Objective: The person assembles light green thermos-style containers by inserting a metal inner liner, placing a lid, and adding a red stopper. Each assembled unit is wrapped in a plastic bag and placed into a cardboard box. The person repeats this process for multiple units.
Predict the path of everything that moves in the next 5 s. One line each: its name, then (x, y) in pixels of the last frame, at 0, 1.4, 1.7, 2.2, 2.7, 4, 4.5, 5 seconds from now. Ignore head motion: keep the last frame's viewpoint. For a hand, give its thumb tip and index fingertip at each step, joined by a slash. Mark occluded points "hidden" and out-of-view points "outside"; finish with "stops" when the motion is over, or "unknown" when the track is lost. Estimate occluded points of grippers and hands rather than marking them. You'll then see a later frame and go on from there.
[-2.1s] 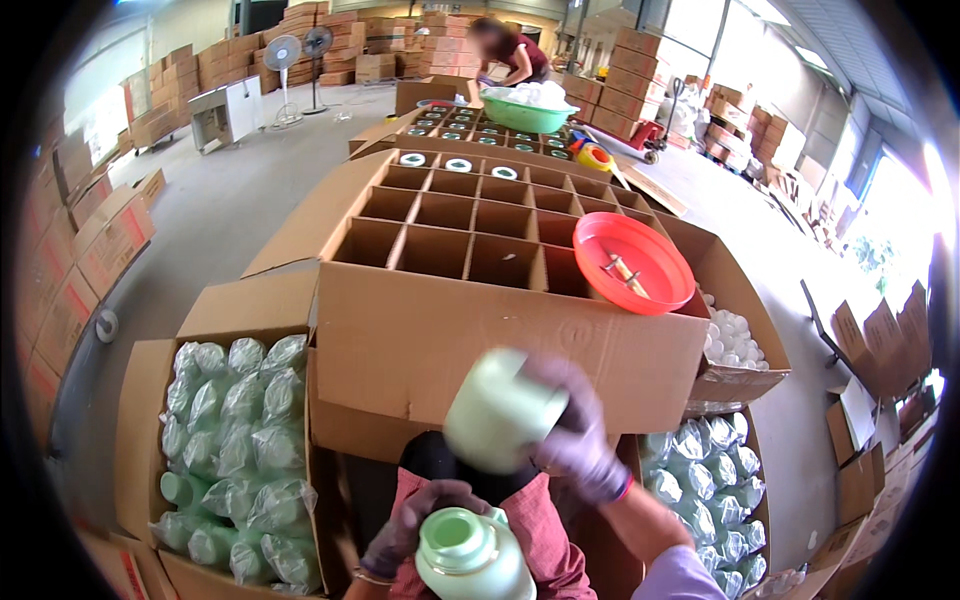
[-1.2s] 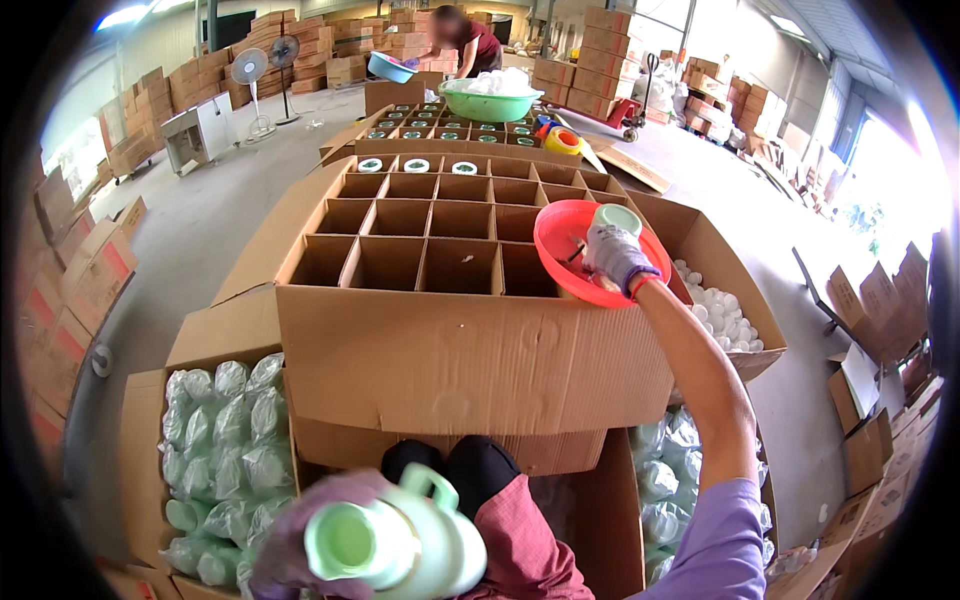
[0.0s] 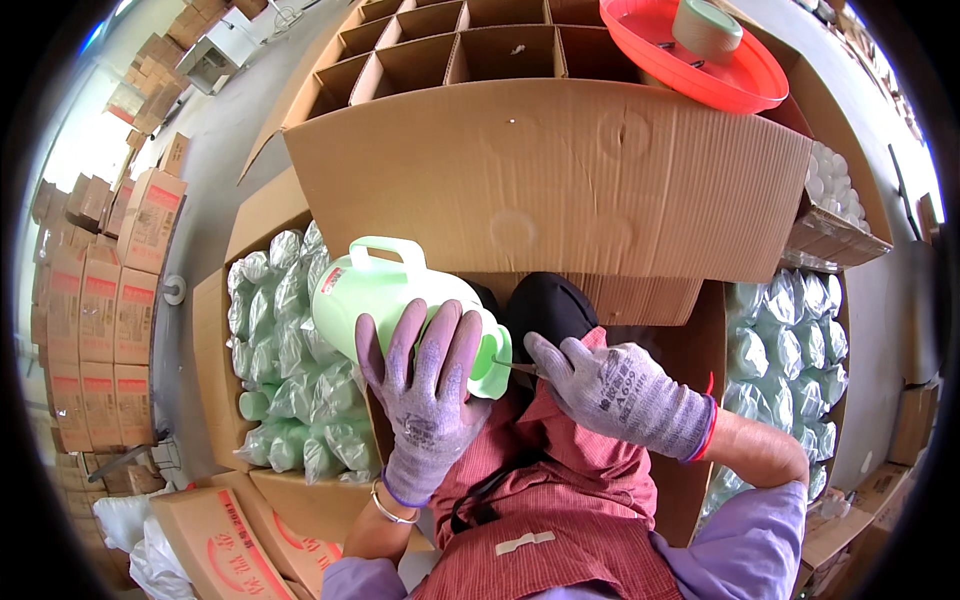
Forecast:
light green thermos body: (398, 312) (398, 340) (393, 343) (390, 343) (388, 346) (511, 423) (512, 411) (514, 413)
wooden-handled knife: (528, 369) (532, 465) (522, 486) (489, 486) (460, 473) (704, 56) stops
green base cap with black center: hidden hidden hidden hidden hidden (510, 374) (507, 374) (464, 298)
left hand: (478, 369)/(474, 321) (472, 399)/(436, 396) (466, 390)/(426, 400) (456, 392)/(414, 399) (452, 391)/(392, 394) (452, 371)/(476, 358) (380, 383)/(413, 358) (432, 379)/(467, 299)
right hand: (555, 390)/(542, 335) (498, 447)/(502, 459) (478, 458)/(472, 477) (451, 463)/(440, 482) (442, 435)/(432, 462) (508, 416)/(504, 402) (573, 376)/(575, 326) (483, 363)/(482, 277)

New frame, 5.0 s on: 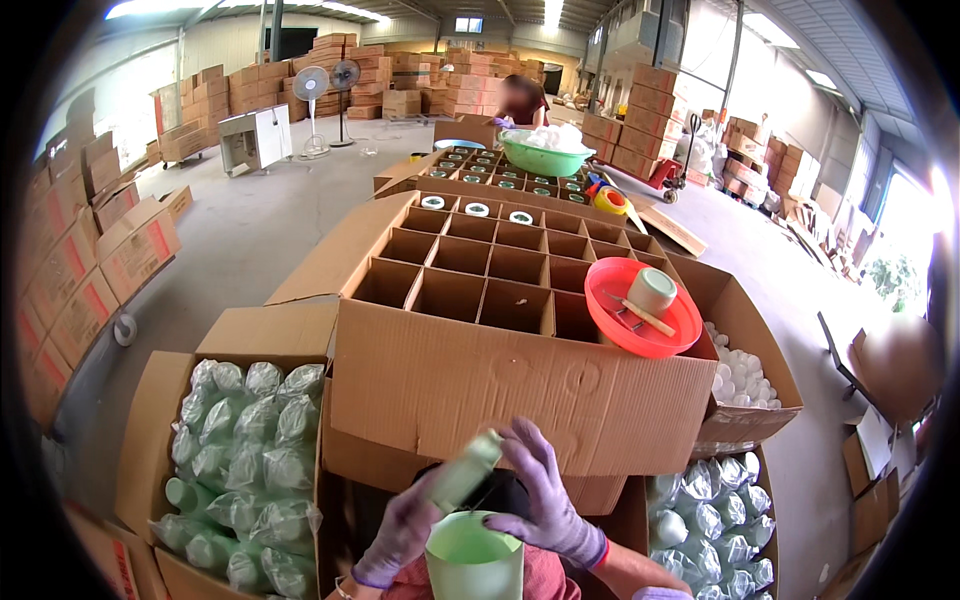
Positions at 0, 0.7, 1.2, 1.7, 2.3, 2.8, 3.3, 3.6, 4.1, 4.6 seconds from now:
light green thermos body: (475, 562) (476, 550) (476, 550) (476, 550) (476, 550) (465, 563) (414, 589) (400, 572) (397, 564) (428, 531)
green base cap with black center: (465, 469) (528, 287) stops
silver thermos inner liner: (521, 217) (521, 217) (519, 220) (533, 169) (441, 437) (446, 507) (450, 542) (453, 565) (454, 551) hidden
left hand: (443, 517)/(465, 471) (490, 346)/(478, 316) (487, 358)/(483, 337) (491, 349)/(483, 321) (372, 410)/(424, 401) (436, 511)/(439, 465) (385, 575)/(381, 546) (410, 582)/(398, 540) (441, 596)/(417, 541) (416, 525)/(410, 490)
right hand: (481, 511)/(493, 455) (520, 259)/(542, 251) (515, 224)/(516, 218) (548, 151)/(556, 130) (471, 494)/(472, 431) (529, 546)/(522, 516) outside/(464, 573) outside/(433, 513) (432, 586)/(437, 517) (501, 576)/(507, 544)

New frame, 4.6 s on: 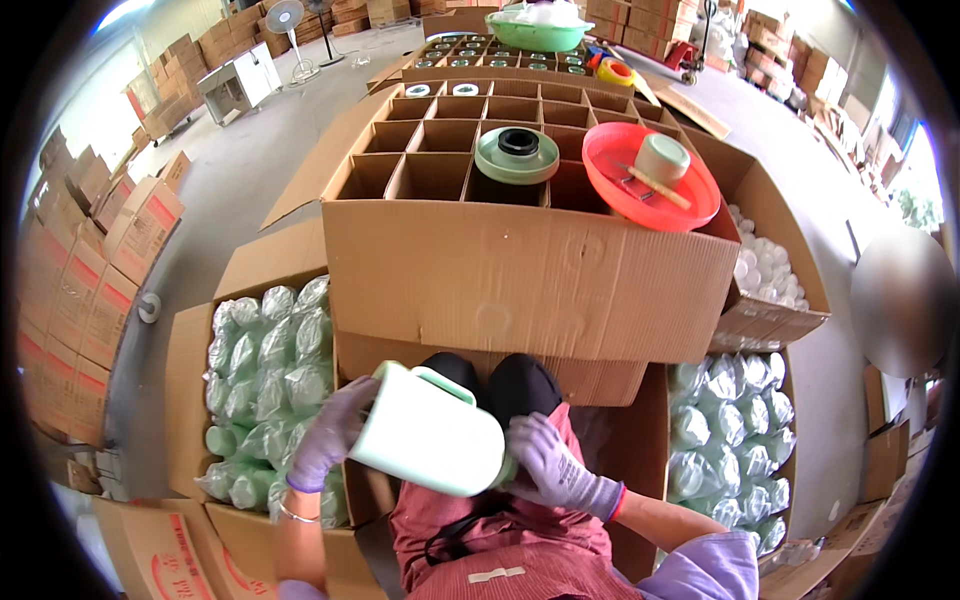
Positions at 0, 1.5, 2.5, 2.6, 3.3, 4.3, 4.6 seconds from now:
light green thermos body: (432, 432) (477, 484) (495, 496) (503, 500) (533, 472) (516, 428) (511, 423)
green base cap with black center: (516, 154) (481, 339) (500, 459) (514, 465) (597, 459) (579, 421) (570, 410)
left hand: (410, 428)/(404, 390) (489, 390)/(479, 333) (462, 459)/(465, 433) (456, 448)/(456, 426) (489, 466)/(500, 446) (480, 425)/(491, 413) (462, 409)/(462, 395)
right hand: (509, 477)/(511, 442) (473, 384)/(464, 338) (499, 473)/(472, 425) (514, 486)/(484, 423) (564, 442)/(568, 403) (576, 367)/(549, 364) (564, 398)/(546, 350)

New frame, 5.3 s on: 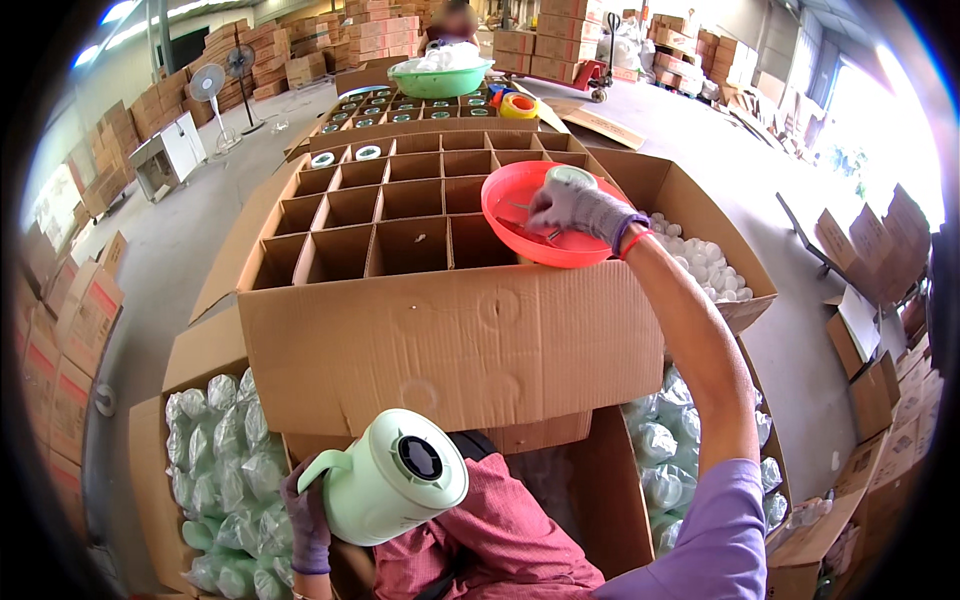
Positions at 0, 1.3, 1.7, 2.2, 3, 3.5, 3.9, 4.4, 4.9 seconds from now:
light green thermos body: (387, 480) (417, 519) (446, 557) (456, 550) (370, 470) (384, 463) (378, 454) (349, 437) (359, 432)
green base cap with black center: (418, 457) (451, 468) (453, 510) (463, 513) hidden hidden hidden hidden hidden
red-handled metal tool: (543, 229) (451, 444) (479, 262) (567, 163) (565, 215) stops
white plastic stopper: hidden hidden hidden hidden (676, 278) (685, 245) (491, 446) (447, 404) (443, 397)
left hand: (320, 471)/(325, 458) (354, 515)/(353, 495) (404, 570)/(398, 517) (402, 543)/(418, 523) (350, 483)/(361, 469) (369, 501)/(382, 477) (387, 515)/(388, 480) (369, 495)/(366, 475) (361, 486)/(363, 467)
right hand: (539, 226)/(540, 223) (443, 465)/(449, 446) (481, 274)/(497, 256) (549, 183)/(557, 192) (667, 280)/(671, 264) (687, 253)/(701, 232) (475, 467)/(490, 409) (434, 435)/(440, 371) (453, 367)/(447, 352)

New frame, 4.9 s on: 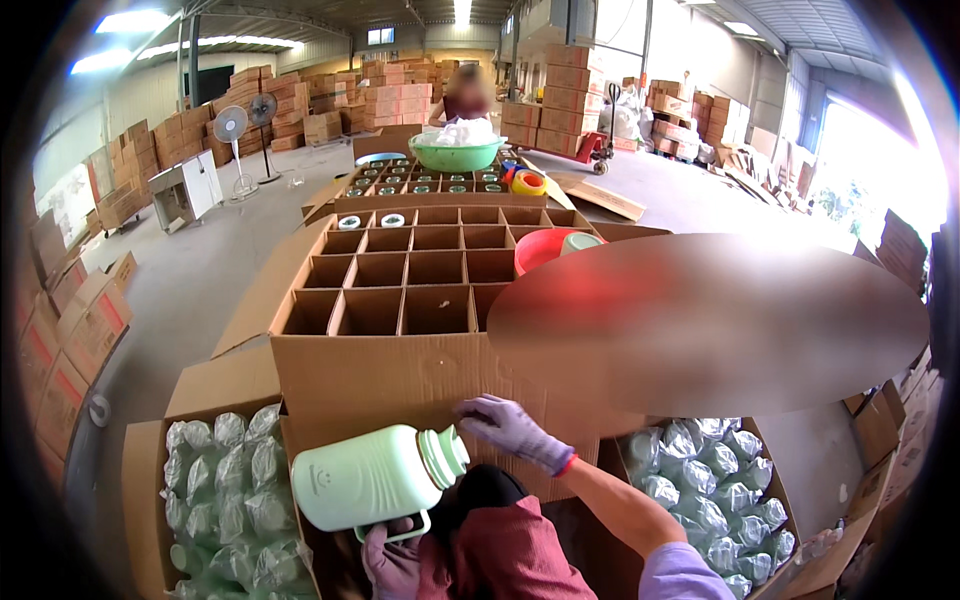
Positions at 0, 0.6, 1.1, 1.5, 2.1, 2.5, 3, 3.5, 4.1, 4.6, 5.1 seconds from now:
light green thermos body: (375, 477) (392, 458) (360, 463) (475, 583) (475, 599) (475, 599) (475, 599) (475, 599) (476, 597) (302, 594) (238, 567)
light green cup lid: (581, 244) (582, 226) (475, 437) (452, 517) (447, 547) (447, 547) (447, 547) (447, 547) (451, 542) outside (220, 563)
clear plastic bag: (271, 511) (271, 511) (271, 511) (271, 511) (282, 556) (238, 480) (277, 415) (379, 476) (473, 560) outside (224, 565)
left hand: (373, 527)/(376, 511) (377, 509)/(387, 494) (371, 537)/(370, 509) outside/(467, 597) (271, 528)/(249, 520) (223, 486)/(231, 486) (196, 358)/(213, 326) (392, 539)/(392, 525) outside outside (257, 594)/(256, 594)
right hand: (468, 419)/(462, 406) (562, 248)/(576, 205) (478, 449)/(470, 407) (461, 526)/(437, 487) (461, 479)/(453, 469) (429, 489)/(418, 474) (323, 442)/(328, 423) (494, 484)/(495, 468) outside (374, 585)/(351, 573) (332, 573)/(314, 558)

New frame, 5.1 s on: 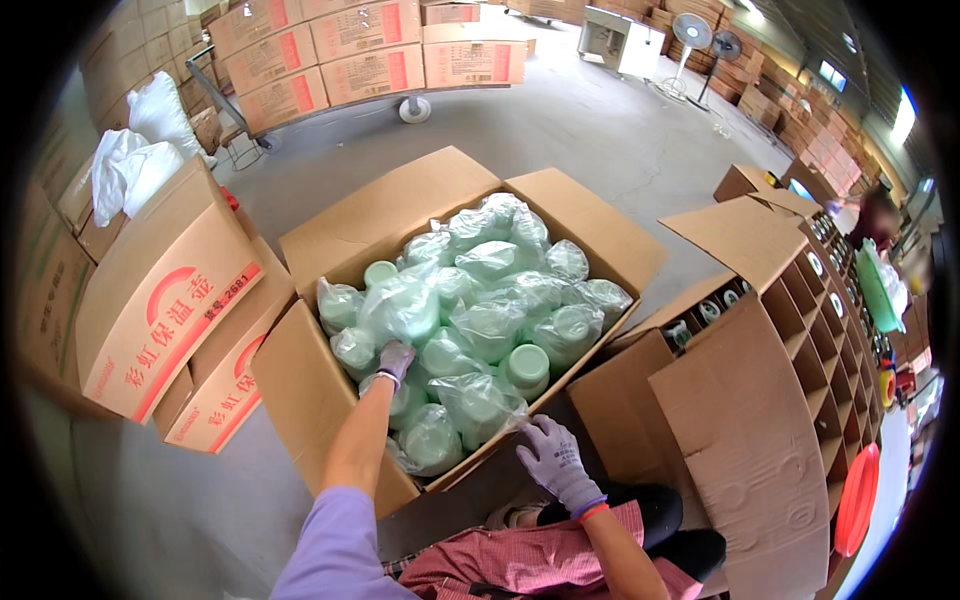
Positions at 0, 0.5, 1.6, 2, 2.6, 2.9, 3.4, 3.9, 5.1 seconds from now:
wooden-handled knife: (852, 511) (852, 511) (852, 511) (852, 511) (852, 511) (852, 511) (876, 489) (707, 584) (668, 567)
light green thermos body: (387, 289) (387, 289) (583, 486) outside (624, 593) (620, 582) (670, 587) (706, 509) (690, 494)
light green cup lid: (381, 276) (381, 276) (662, 397) (665, 589) hidden (865, 502) (866, 513) (868, 525) (868, 525)
left hand: (395, 355)/(392, 352) (353, 262)/(354, 264) (567, 387)/(590, 377) (654, 527)/(673, 517) (650, 585)/(658, 540) (646, 574)/(643, 553) (681, 599)/(713, 537) (673, 563)/(735, 532) (661, 563)/(700, 547)
right hand: (511, 453)/(515, 428) (486, 408)/(503, 376) (650, 481)/(722, 373) outside/(681, 581) unknown

